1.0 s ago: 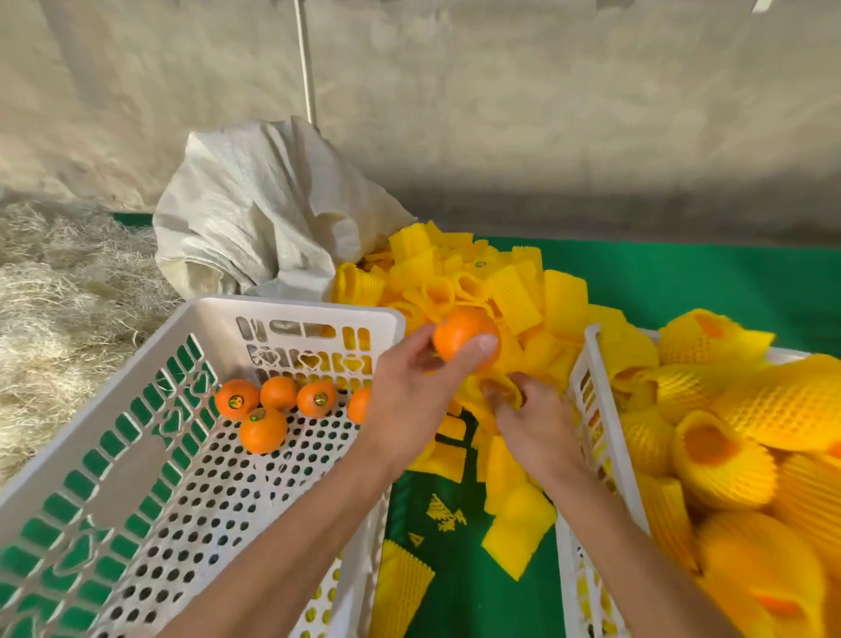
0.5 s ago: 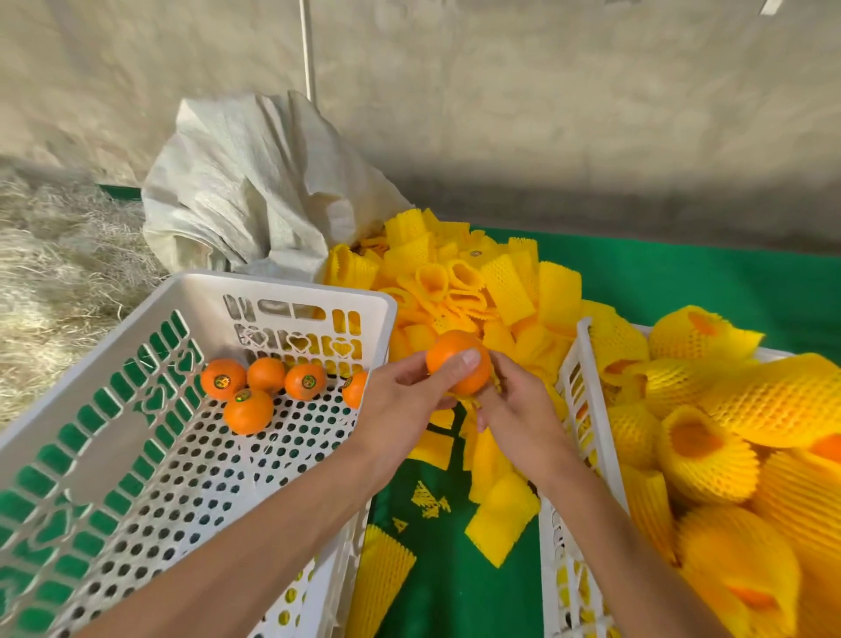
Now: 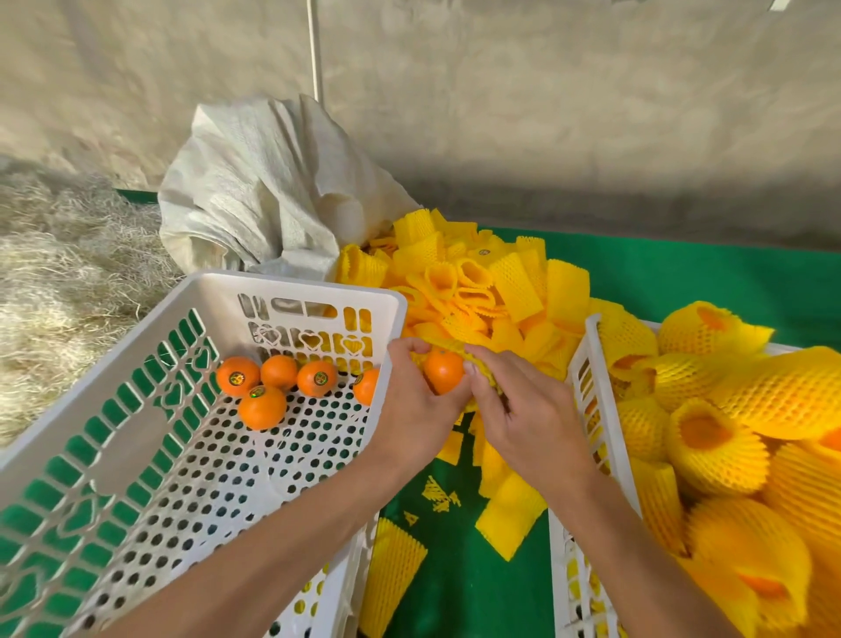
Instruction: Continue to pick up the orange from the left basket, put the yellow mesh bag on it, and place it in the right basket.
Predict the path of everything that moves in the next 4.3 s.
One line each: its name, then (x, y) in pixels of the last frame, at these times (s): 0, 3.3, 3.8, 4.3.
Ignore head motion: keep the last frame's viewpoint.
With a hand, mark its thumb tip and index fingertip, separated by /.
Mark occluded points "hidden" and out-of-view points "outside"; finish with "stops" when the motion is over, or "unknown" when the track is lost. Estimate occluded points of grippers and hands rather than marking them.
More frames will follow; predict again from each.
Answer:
orange: (444, 370) (665, 393) hidden hidden
yellow foam mesh sleeve: (460, 353) (658, 377) (667, 414) (655, 410)
left hand: (480, 366)/(438, 347) (703, 378)/(642, 370) (669, 399)/(625, 412) (513, 381)/(514, 376)

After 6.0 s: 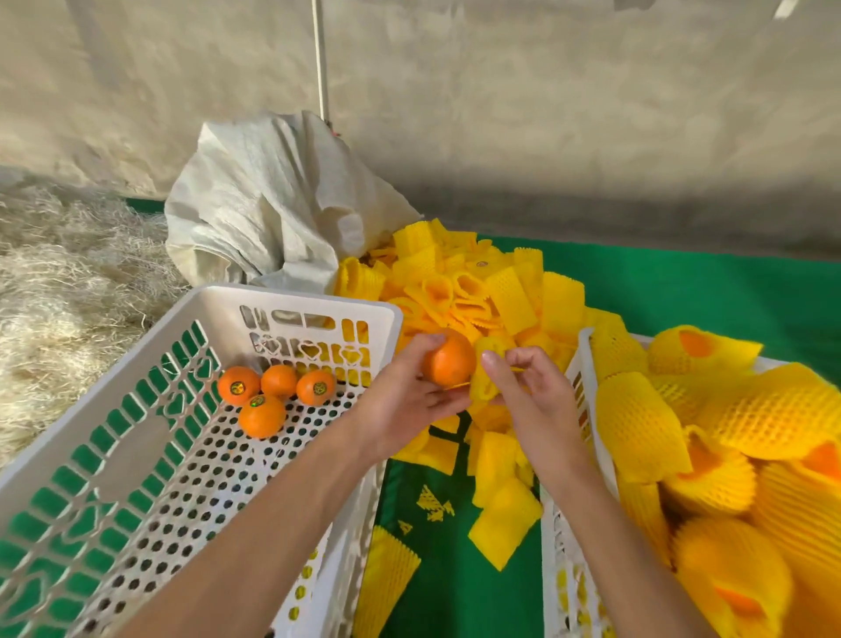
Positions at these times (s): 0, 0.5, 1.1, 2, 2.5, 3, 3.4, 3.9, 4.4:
orange: (448, 359) (441, 357) (458, 372) (442, 379) (449, 378) (467, 370) (457, 365) (553, 391) (724, 584)
yellow foam mesh sleeve: (490, 367) (477, 385) (484, 390) (461, 361) (452, 366) (464, 370) (457, 366) (543, 381) (738, 565)
left hand: (451, 343)/(466, 359) (433, 330)/(475, 363) (457, 348)/(465, 359) (462, 374)/(442, 341) (473, 364)/(432, 357) (480, 377)/(454, 351) (463, 362)/(435, 346) (546, 399)/(539, 350) (691, 582)/(726, 501)
right hand: (487, 358)/(491, 369) (479, 378)/(482, 373) (493, 367)/(487, 387) (477, 390)/(489, 369) (482, 386)/(484, 387) (488, 380)/(494, 361) (487, 387)/(499, 413) (587, 384)/(582, 371) outside/(780, 437)

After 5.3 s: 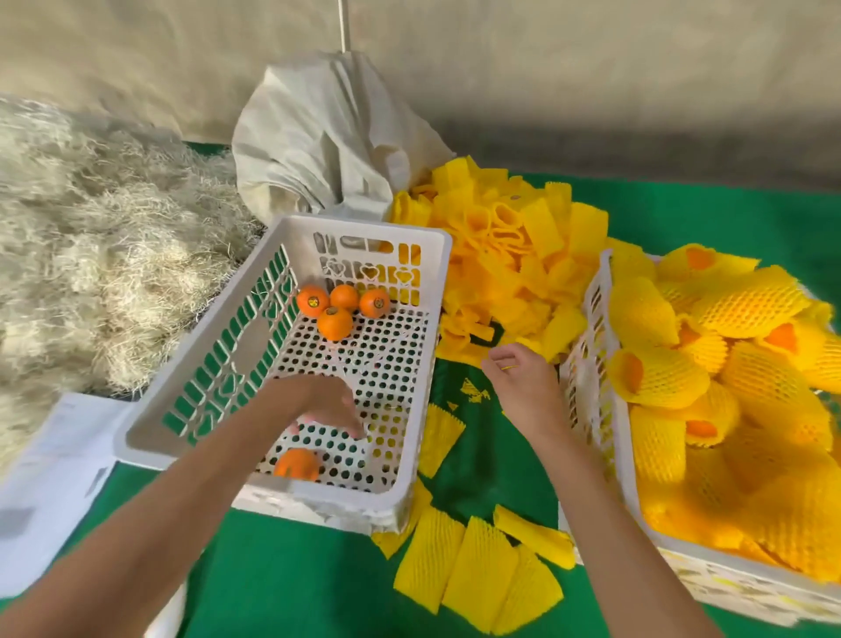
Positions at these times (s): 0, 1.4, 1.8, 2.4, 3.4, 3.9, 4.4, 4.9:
orange: (297, 466) (472, 355) (510, 397) (508, 404) (491, 364) (478, 366) (500, 363) (531, 368)
yellow foam mesh sleeve: hidden hidden (532, 418) (510, 431) (509, 393) (500, 348) (522, 376) (540, 355)
left hand: (366, 433)/(353, 413) (473, 337)/(467, 327) (490, 368)/(505, 375) (491, 375)/(505, 381) (485, 348)/(496, 351) (504, 345)/(489, 330) (528, 366)/(507, 340) (565, 369)/(536, 330)
right hand: (486, 357)/(487, 356) (522, 376)/(528, 382) (521, 426)/(532, 393) (501, 416)/(514, 404) (517, 374)/(509, 372) (512, 347)/(517, 346) (542, 356)/(536, 359) (562, 370)/(574, 346)

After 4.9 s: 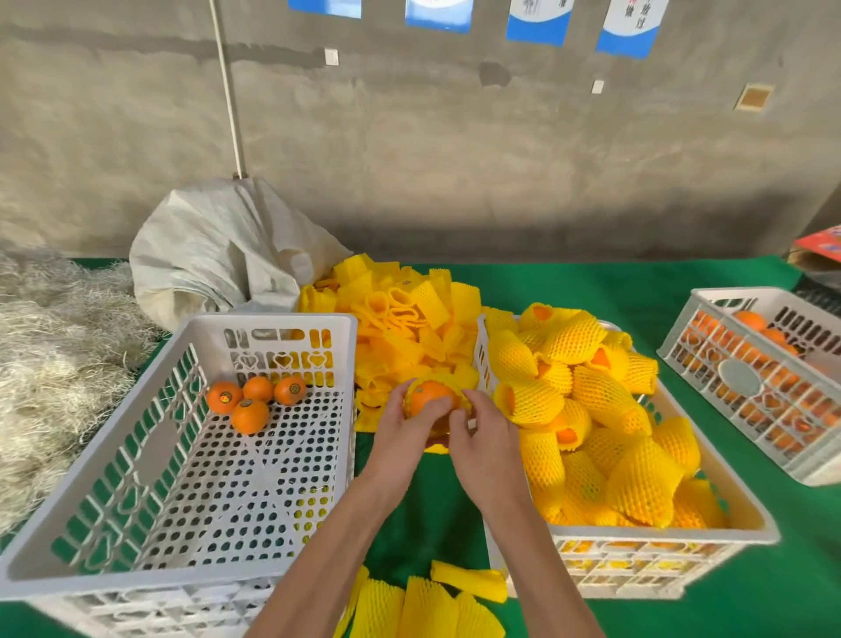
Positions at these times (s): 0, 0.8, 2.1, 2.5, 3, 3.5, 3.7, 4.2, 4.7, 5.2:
orange: (431, 405) (571, 440) hidden hidden hidden hidden hidden hidden hidden hidden
yellow foam mesh sleeve: (436, 395) (580, 435) hidden hidden hidden (591, 493) stops
orange with sticker: (290, 389) (290, 389) (290, 389) (298, 381) (306, 326) (353, 433) (401, 613) stops
yellow foam mesh sleeve: hidden hidden hidden (383, 360) (373, 329) (374, 365) (367, 374) (373, 387) (378, 387) (400, 403)
left hand: (454, 399)/(431, 377) (599, 454)/(583, 408) (295, 395)/(288, 371) (304, 386)/(291, 369) (319, 312)/(319, 330) (360, 363)/(364, 378) (365, 374)/(372, 384) (369, 382)/(371, 379) (371, 383)/(373, 386) (395, 396)/(395, 397)
right hand: (454, 403)/(461, 384) (612, 443)/(610, 455) (382, 373)/(388, 360) (379, 356)/(379, 352) (371, 321)/(386, 325) (374, 358)/(391, 342) (370, 375)/(371, 373) (383, 393)/(381, 387) (388, 386)/(386, 382) (409, 404)/(407, 399)

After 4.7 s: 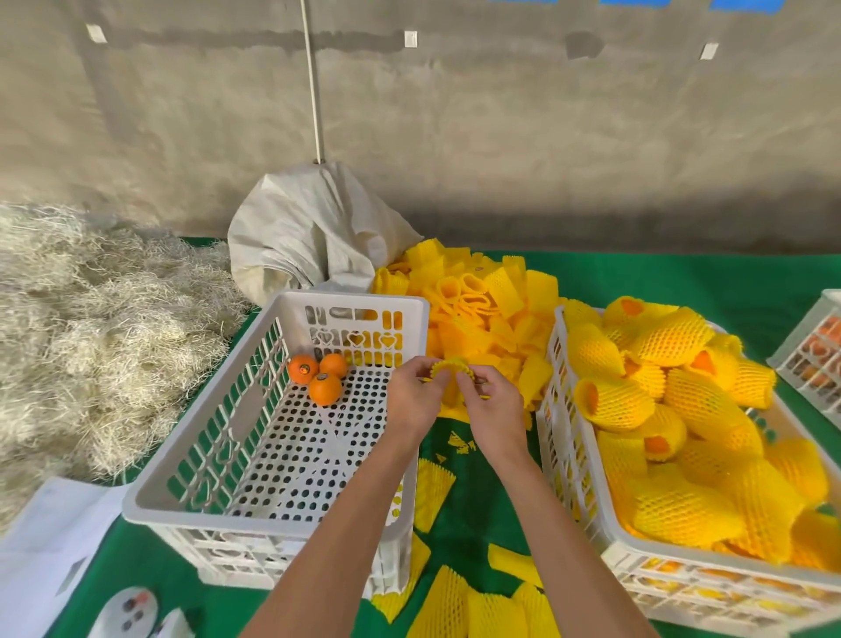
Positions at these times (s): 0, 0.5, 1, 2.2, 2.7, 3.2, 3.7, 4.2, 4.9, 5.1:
yellow foam mesh sleeve: (451, 372) (473, 390) (443, 372) (436, 346) (457, 376) (447, 372) (459, 361) (459, 344) (463, 361) (450, 349)
orange with sticker: (325, 388) (325, 388) (325, 388) (403, 341) (429, 373) (428, 373) (450, 365) (452, 355) (453, 371) (444, 358)
left hand: (444, 367)/(445, 371) (468, 383)/(468, 384) (400, 370)/(390, 367) (409, 316)/(414, 327) (429, 346)/(436, 352) (438, 325)/(416, 357) (462, 362)/(461, 361) (482, 369)/(452, 330) (477, 381)/(464, 348) (470, 354)/(440, 344)
right hand: (461, 372)/(459, 368) (484, 393)/(481, 387) (452, 361)/(454, 356) (433, 343)/(437, 330) (460, 365)/(452, 357) (450, 362)/(449, 365) (483, 345)/(481, 341) (487, 351)/(493, 330) (496, 342)/(507, 366) (470, 357)/(477, 356)

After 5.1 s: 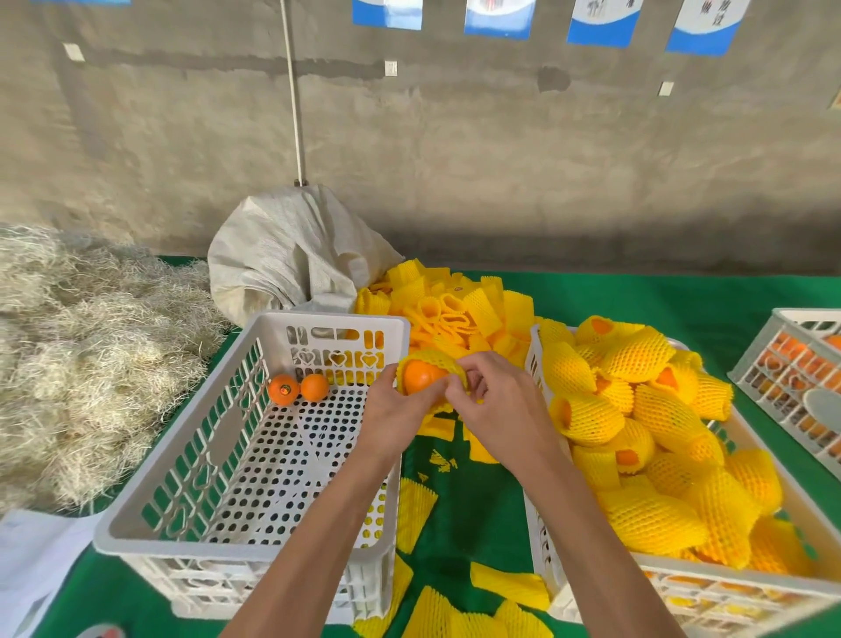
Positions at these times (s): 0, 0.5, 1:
yellow foam mesh sleeve: (431, 368) (524, 376) (673, 431)
orange with sticker: (424, 378) (524, 378) (673, 437)
left hand: (450, 374)/(421, 364) (503, 401)/(498, 351) (618, 418)/(625, 394)
right hand: (450, 376)/(456, 375) (514, 385)/(550, 357) (645, 458)/(688, 420)

